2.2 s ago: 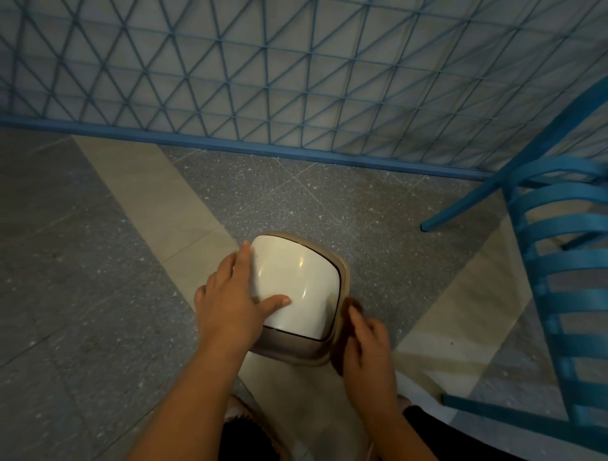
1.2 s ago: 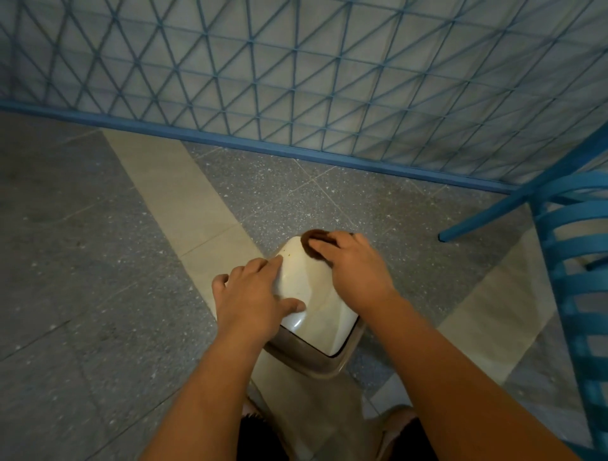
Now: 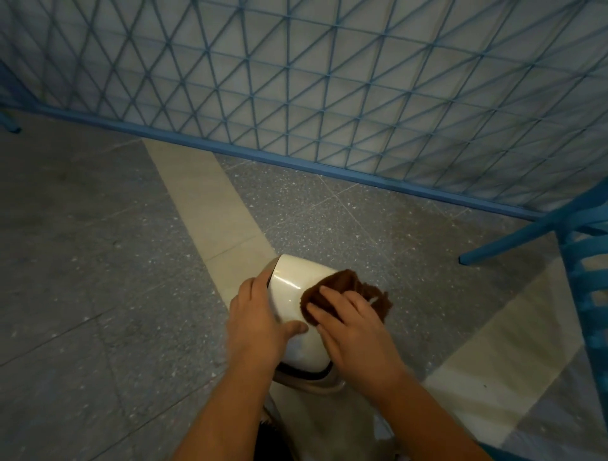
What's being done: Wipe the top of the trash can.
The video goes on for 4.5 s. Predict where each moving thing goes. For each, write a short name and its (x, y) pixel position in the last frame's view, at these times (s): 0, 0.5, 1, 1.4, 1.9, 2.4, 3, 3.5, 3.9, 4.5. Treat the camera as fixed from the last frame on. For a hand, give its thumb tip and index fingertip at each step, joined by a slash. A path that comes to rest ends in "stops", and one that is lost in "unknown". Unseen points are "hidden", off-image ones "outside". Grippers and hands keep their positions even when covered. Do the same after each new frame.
small trash can with white swing lid: (308, 319) (307, 315) (299, 305) (288, 301) (289, 297) (292, 299) (294, 293) (298, 300) (294, 322) (311, 326)
brown rag: (346, 298) (346, 269) (352, 325) (328, 274) (338, 288) (344, 324) (337, 280) (361, 376) (347, 341) (361, 274)
left hand: (310, 327)/(274, 266) (310, 322)/(279, 260) (294, 297)/(268, 257) (311, 310)/(269, 251) (306, 305)/(273, 248) (308, 307)/(273, 248) (307, 306)/(274, 246) (315, 302)/(275, 246) (256, 275)/(262, 264) (280, 297)/(280, 265)
right hand: (322, 328)/(310, 308) (326, 272)/(314, 260) (356, 315)/(351, 297) (323, 285)/(316, 264) (310, 298)/(303, 276) (346, 307)/(336, 288) (333, 263)/(319, 248) (359, 365)/(344, 333) (354, 329)/(350, 299) (346, 297)/(332, 267)

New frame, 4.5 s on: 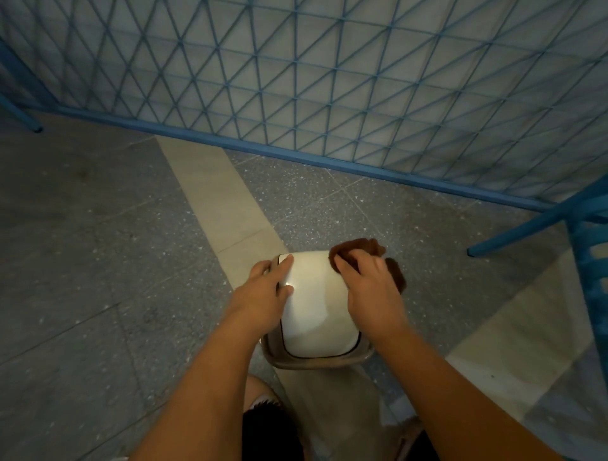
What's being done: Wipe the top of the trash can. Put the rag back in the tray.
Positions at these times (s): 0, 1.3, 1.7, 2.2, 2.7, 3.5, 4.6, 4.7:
small trash can with white swing lid: (317, 308) (335, 300) (334, 300) (340, 263) stops
brown rag: (366, 260) (404, 317) (390, 308) (389, 287) (396, 285) (412, 264) (531, 253) (572, 244)
left hand: (288, 283)/(288, 253) (301, 275)/(278, 242) (309, 309)/(292, 279) (308, 257)/(303, 226) (314, 249)/(290, 219) (417, 236)/(412, 228) (508, 231)/(498, 228) (550, 211)/(547, 211)
right hand: (352, 283)/(338, 254) (415, 310)/(419, 289) (389, 292)/(392, 273) (394, 270)/(401, 254) (413, 265)/(416, 253) (460, 254)/(455, 257) (583, 237)/(578, 241) outside/(607, 234)

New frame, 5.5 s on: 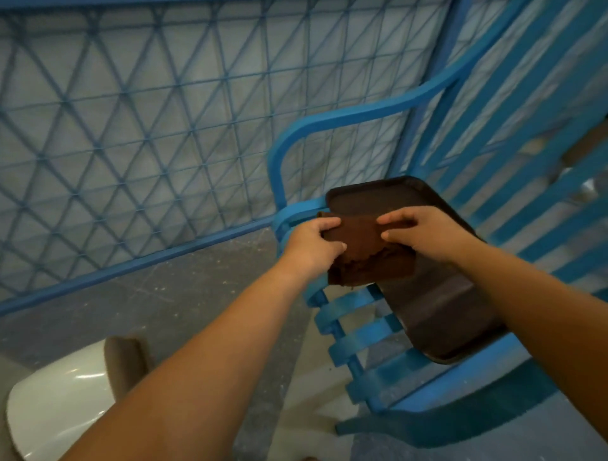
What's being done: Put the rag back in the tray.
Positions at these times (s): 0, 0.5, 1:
brown rag: (367, 250) (418, 268) (399, 269)
left hand: (345, 245)/(340, 221) (401, 275)/(392, 242) (416, 293)/(394, 268)
right hand: (381, 234)/(375, 220) (430, 257)/(417, 236) (425, 290)/(405, 259)

